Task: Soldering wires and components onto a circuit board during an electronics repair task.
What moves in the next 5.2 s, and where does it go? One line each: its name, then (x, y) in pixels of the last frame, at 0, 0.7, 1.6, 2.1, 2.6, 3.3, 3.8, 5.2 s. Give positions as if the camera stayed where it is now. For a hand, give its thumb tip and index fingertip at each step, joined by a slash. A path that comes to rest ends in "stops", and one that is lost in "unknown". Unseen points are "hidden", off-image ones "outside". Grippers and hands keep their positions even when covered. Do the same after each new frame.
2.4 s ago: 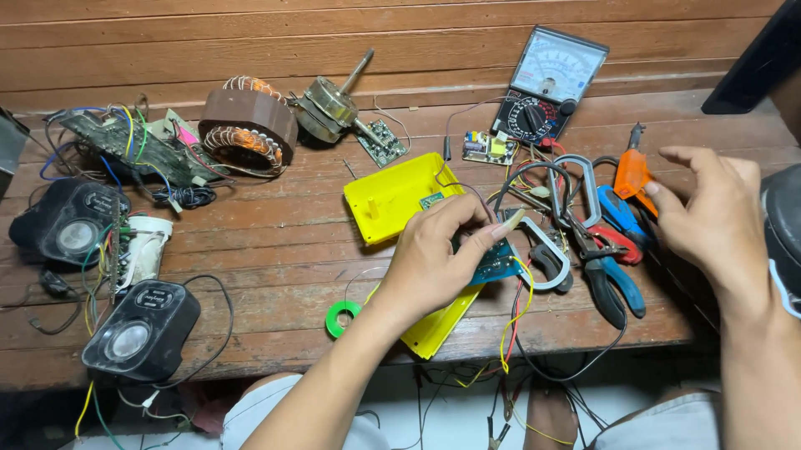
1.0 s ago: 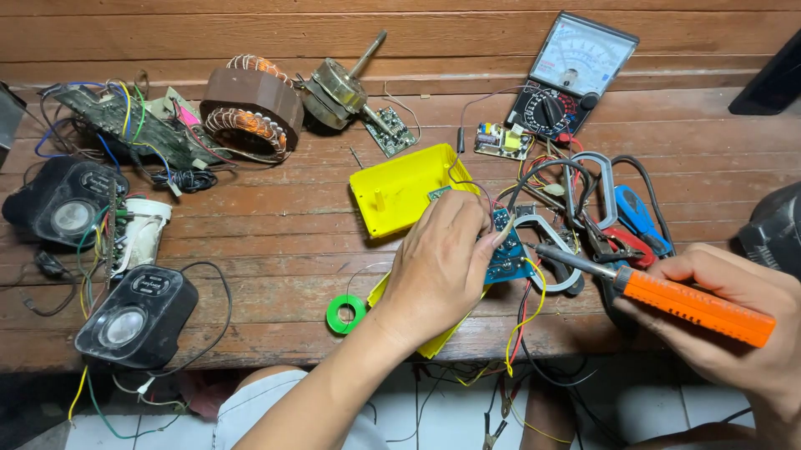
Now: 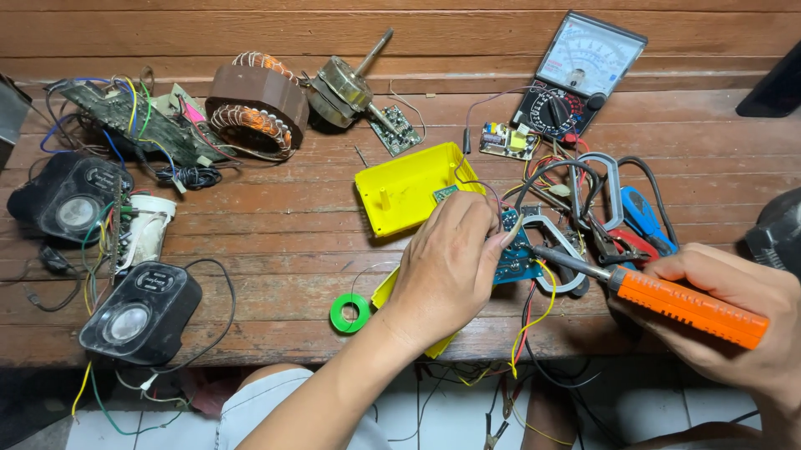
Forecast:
orange soldering iron: (653, 295) (695, 262) (572, 236) (571, 238) (642, 217) (593, 227) (584, 234) (591, 239)
blue circuit board: (511, 256) (508, 256) (489, 253) (488, 252) (505, 250) (512, 258) (511, 259) (498, 257)
left hand: (503, 235)/(490, 235) (503, 231)/(490, 236) (494, 223)/(487, 237) (502, 228)/(496, 241) (510, 237)/(504, 240) (508, 231)/(512, 236) (509, 229)/(509, 235) (521, 239)/(524, 247)
right hand: (625, 304)/(640, 294) (660, 277)/(675, 260) (504, 265)/(530, 238) (514, 258)/(534, 244) (563, 234)/(604, 213) (544, 243)/(567, 220) (542, 251)/(568, 224) (554, 244)/(595, 235)

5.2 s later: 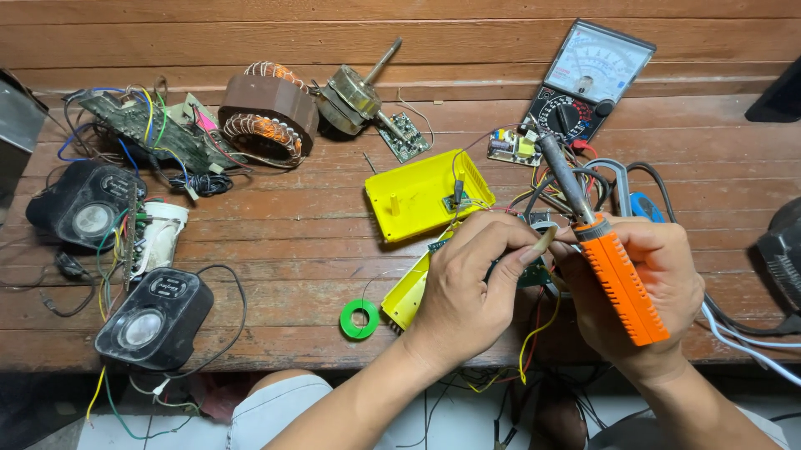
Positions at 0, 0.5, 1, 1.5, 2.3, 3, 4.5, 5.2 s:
orange soldering iron: (599, 245) (601, 233) (628, 229) (618, 232) (606, 259) (600, 260) (605, 232) (615, 240)
blue circuit board: (507, 264) (499, 262) (503, 263) (502, 257) (496, 261) (499, 258) (514, 260) (524, 266)
left hand: (530, 246)/(532, 253) (531, 251)/(531, 241) (540, 257)/(540, 245) (535, 253)/(537, 253) (524, 243)/(520, 255) (523, 250)/(523, 250) (531, 240)/(535, 234) (526, 235)/(521, 235)
right hand: (562, 250)/(603, 241) (552, 259)/(587, 232) (568, 268)/(598, 226) (561, 263)/(593, 235) (552, 256)/(557, 253) (549, 259)/(553, 254) (557, 251)/(597, 228) (566, 261)/(612, 237)

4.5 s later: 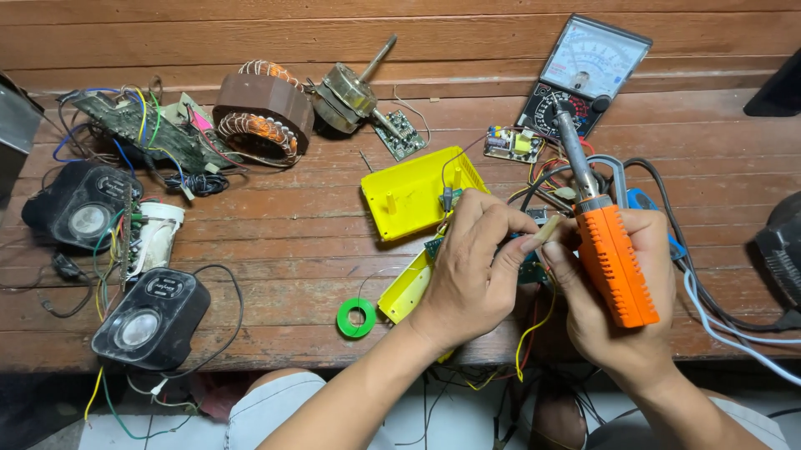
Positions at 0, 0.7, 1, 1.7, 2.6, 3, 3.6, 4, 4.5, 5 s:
orange soldering iron: (602, 228) (612, 235) (593, 234) (577, 247) (640, 239) (647, 247) (611, 241) (607, 251) (607, 243) (627, 245)
blue circuit board: (511, 256) (521, 263) (514, 259) (506, 260) (515, 260) (526, 265) (518, 260) (511, 260) (504, 259) (515, 262)
left hand: (527, 236)/(532, 230) (523, 232)/(518, 231) (523, 233)/(519, 237) (520, 237)/(516, 239) (517, 235)/(517, 236) (533, 248)/(531, 249) (539, 254)/(539, 255) (538, 252)/(535, 253) (524, 242)/(521, 243) (522, 241)/(521, 240)
right hand: (554, 248)/(595, 224) (564, 257)/(609, 233) (541, 250)/(580, 229) (539, 243)/(581, 235) (580, 240)/(586, 236) (590, 268)/(628, 240) (563, 260)/(593, 235) (555, 242)/(563, 262) (550, 235)/(552, 243) (566, 241)/(565, 235)

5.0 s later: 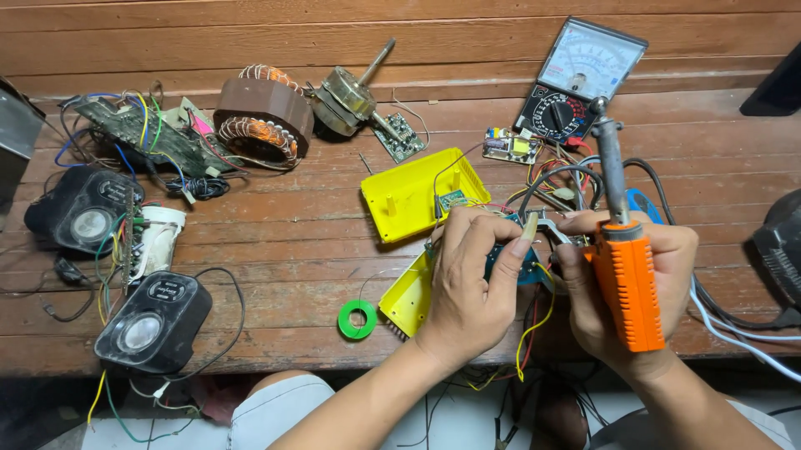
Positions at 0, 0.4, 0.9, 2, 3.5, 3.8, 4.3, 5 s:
orange soldering iron: (623, 245) (693, 243) (619, 253) (610, 233) (600, 238) (618, 239) (601, 250) (584, 259)
left hand: (519, 241)/(518, 241) (529, 247)/(524, 242) (541, 263)/(543, 251) (503, 243)/(477, 225) (533, 231)/(532, 228) (530, 232)/(529, 231) (525, 237)/(522, 230) (520, 236)/(515, 231)
right hand: (563, 242)/(562, 236) (617, 241)/(615, 246) (565, 266)/(580, 247) (567, 249)/(593, 230) (553, 250)/(568, 237) (563, 252)/(572, 237) (552, 260)/(565, 244) (547, 264)/(568, 248)

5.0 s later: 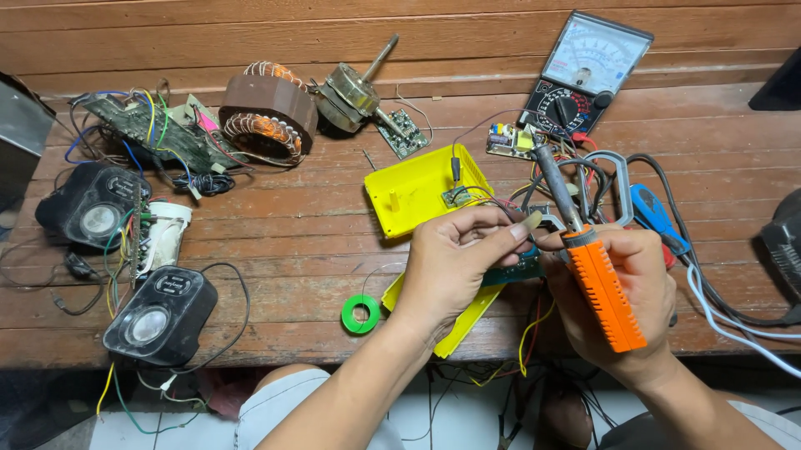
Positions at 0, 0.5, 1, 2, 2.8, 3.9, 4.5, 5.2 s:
orange soldering iron: (587, 254) (586, 249) (639, 236) (723, 265) (689, 324) (665, 294) (661, 291) (659, 289)
blue circuit board: (512, 266) (512, 265) (513, 263) (495, 261) stops
left hand: (522, 231)/(518, 226) (524, 231)/(517, 226) (535, 229)/(529, 233) (551, 223)/(551, 215) (547, 217)/(548, 217) stops
right hand: (550, 258)/(571, 243) (550, 259)/(574, 239) (578, 244)/(588, 239) (652, 258)/(650, 254) (661, 346)/(684, 323) (641, 313)/(659, 301) (637, 309)/(654, 298) (633, 305)/(651, 297)

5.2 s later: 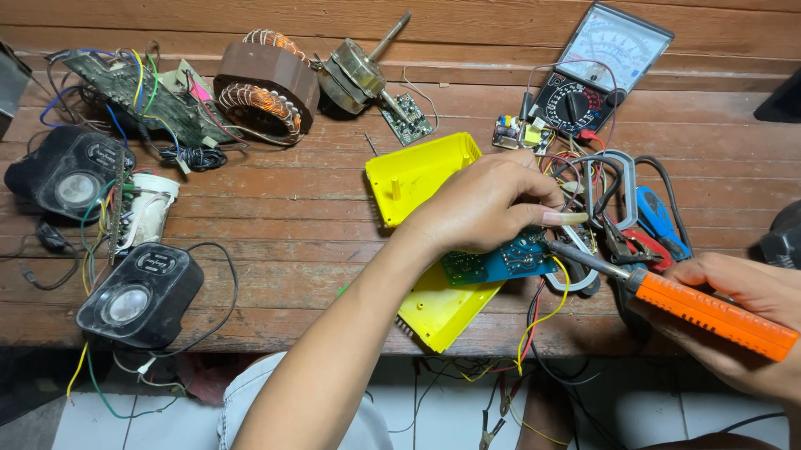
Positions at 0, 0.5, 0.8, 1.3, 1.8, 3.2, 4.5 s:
orange soldering iron: (670, 295) (668, 298) (667, 298) (669, 299) (670, 300) (742, 278) (732, 272)
right hand: (642, 310)/(660, 302) (642, 312)/(658, 300) (646, 315)/(658, 300) (643, 317)/(659, 304) (649, 321)/(658, 298) (713, 297)/(725, 272) (699, 287)/(715, 265)

